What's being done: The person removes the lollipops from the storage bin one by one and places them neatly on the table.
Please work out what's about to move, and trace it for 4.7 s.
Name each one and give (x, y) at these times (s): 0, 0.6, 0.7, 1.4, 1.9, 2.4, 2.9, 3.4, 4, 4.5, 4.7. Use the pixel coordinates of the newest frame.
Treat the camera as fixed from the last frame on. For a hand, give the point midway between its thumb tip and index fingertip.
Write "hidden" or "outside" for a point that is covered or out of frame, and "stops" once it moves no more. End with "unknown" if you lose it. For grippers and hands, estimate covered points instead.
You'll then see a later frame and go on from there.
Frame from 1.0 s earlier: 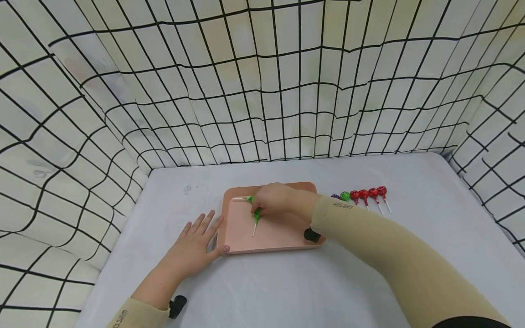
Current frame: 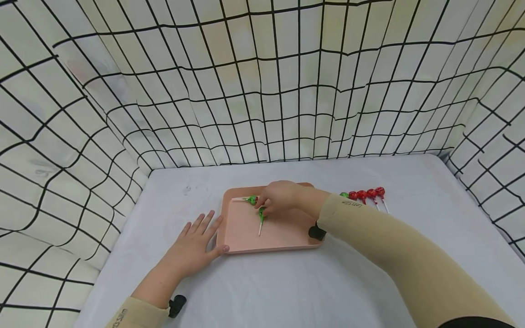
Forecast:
green lollipop with white stick: (262, 217) (262, 216) (262, 216) (267, 217) (270, 211) (281, 200) (305, 189) (342, 188) (384, 191) (398, 194) (394, 194)
right hand: (249, 212) (250, 214) (250, 214) (253, 211) (256, 205) (268, 197) (293, 186) (328, 185) (368, 187) (381, 190) (378, 190)

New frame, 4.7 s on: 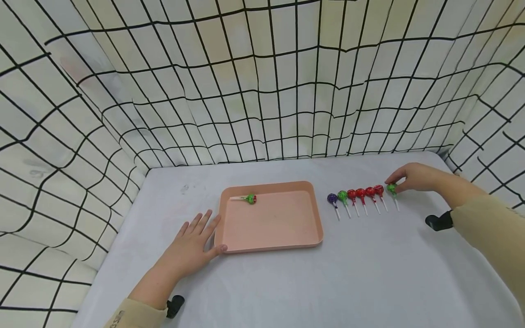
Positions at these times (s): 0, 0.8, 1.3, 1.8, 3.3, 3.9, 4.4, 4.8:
right hand: (377, 189) (375, 188) (375, 188) (375, 186) (331, 184) (305, 185) (288, 187) (275, 190)

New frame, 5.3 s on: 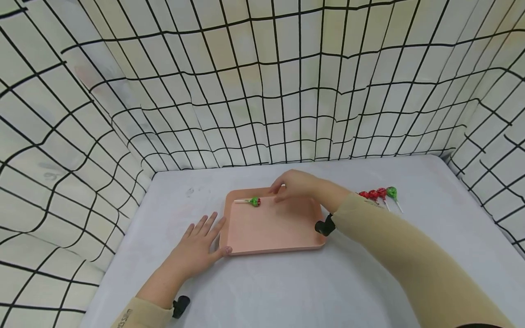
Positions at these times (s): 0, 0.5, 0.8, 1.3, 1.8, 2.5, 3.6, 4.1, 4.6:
green and red lollipop with white stick: (252, 201) (252, 201) (252, 201) (251, 202) (251, 203) (266, 210) (268, 213) (270, 219) (271, 218)
right hand: (261, 197) (252, 201) (250, 202) (246, 207) (245, 207) (258, 211) (261, 215) stops

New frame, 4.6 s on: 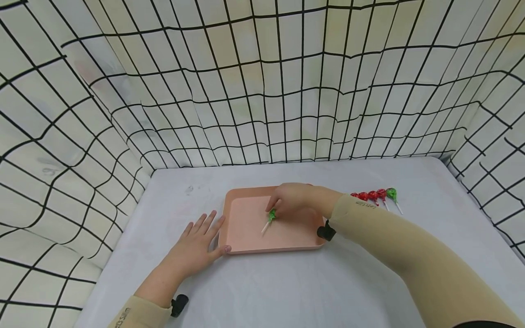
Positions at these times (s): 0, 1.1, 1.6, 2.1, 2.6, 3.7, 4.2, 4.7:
green and red lollipop with white stick: (271, 218) (276, 218) (277, 217) (276, 217) (278, 216) (285, 201) (304, 189) (334, 187)
right hand: (262, 213) (265, 214) (264, 213) (262, 215) (263, 216) (270, 198) (288, 186) (319, 184)

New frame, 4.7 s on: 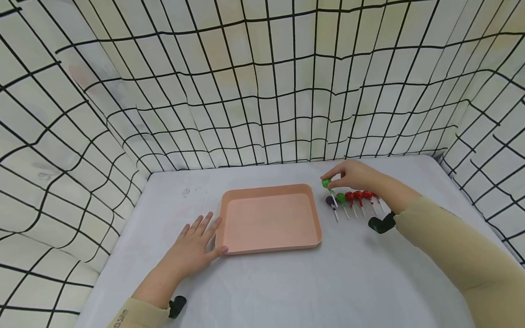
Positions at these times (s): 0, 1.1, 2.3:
green and red lollipop with white stick: (328, 187) (399, 188) (395, 191)
right hand: (314, 184) (381, 185) (381, 186)

